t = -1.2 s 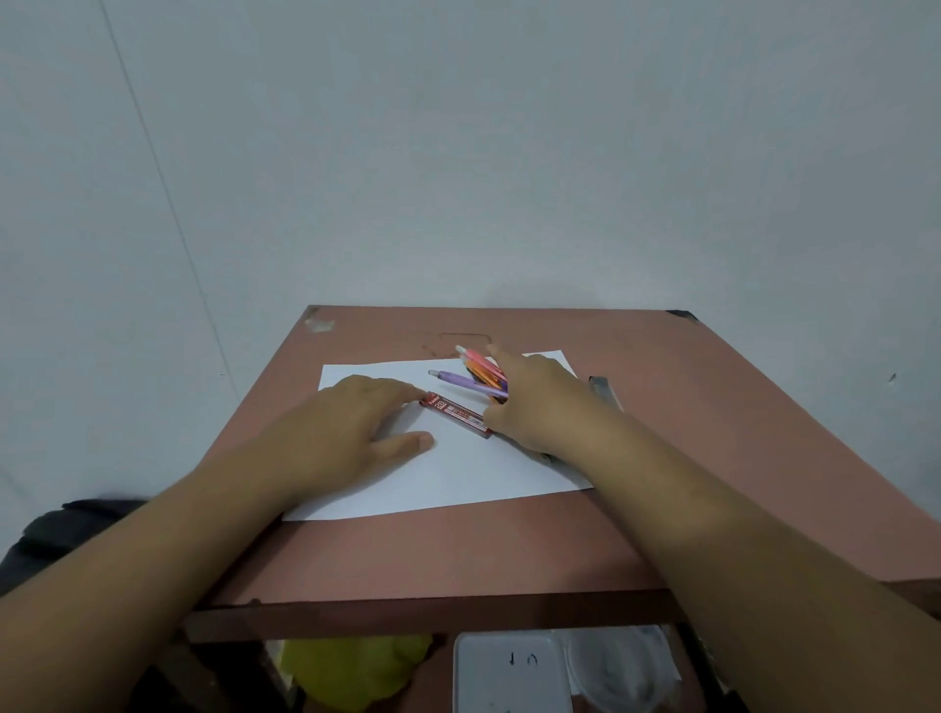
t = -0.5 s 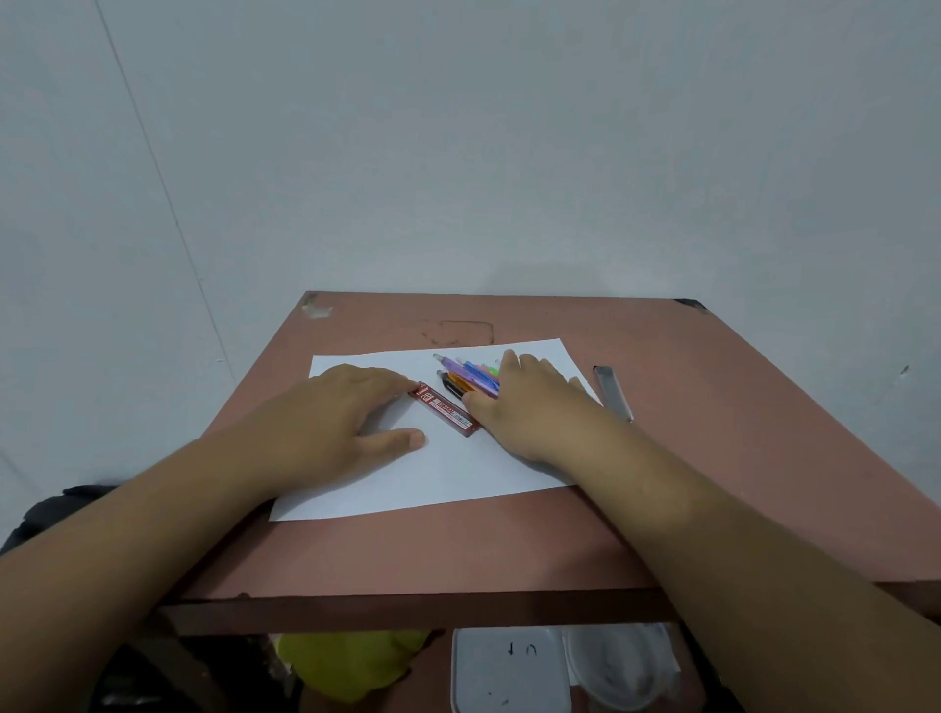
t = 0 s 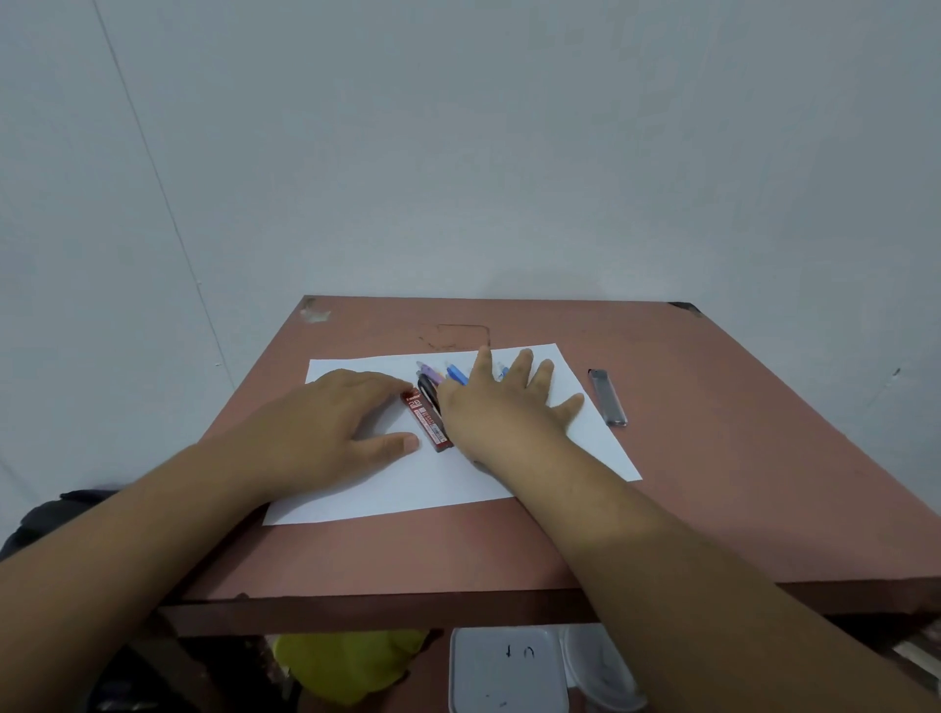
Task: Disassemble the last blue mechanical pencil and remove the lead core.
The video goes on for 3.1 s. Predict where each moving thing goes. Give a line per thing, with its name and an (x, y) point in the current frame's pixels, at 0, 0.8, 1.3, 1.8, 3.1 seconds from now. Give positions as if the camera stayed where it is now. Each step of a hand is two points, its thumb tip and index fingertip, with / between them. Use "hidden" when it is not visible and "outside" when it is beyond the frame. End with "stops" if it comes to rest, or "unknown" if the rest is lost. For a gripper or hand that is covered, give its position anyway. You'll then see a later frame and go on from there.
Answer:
bunch of colorful mechanical pencils: (448, 382) (518, 418) (502, 424) (502, 424) (490, 334)
red pencil lead case: (426, 419) (426, 415) (426, 412) (436, 430) (444, 334)
gray pencil lead case: (607, 397) (607, 383) (533, 392) (560, 433) (534, 339)
white sheet of paper: (441, 434) (441, 434) (441, 434) (468, 438) (464, 345)
left hand: (415, 433)/(417, 381) (521, 418)/(508, 365) (474, 419)/(460, 369) (378, 483)/(360, 406) (411, 351)/(388, 322)
right hand: (458, 383)/(490, 344) (607, 386)/(601, 363) (535, 382)/(527, 386) (593, 454)/(571, 413) (554, 347)/(546, 328)

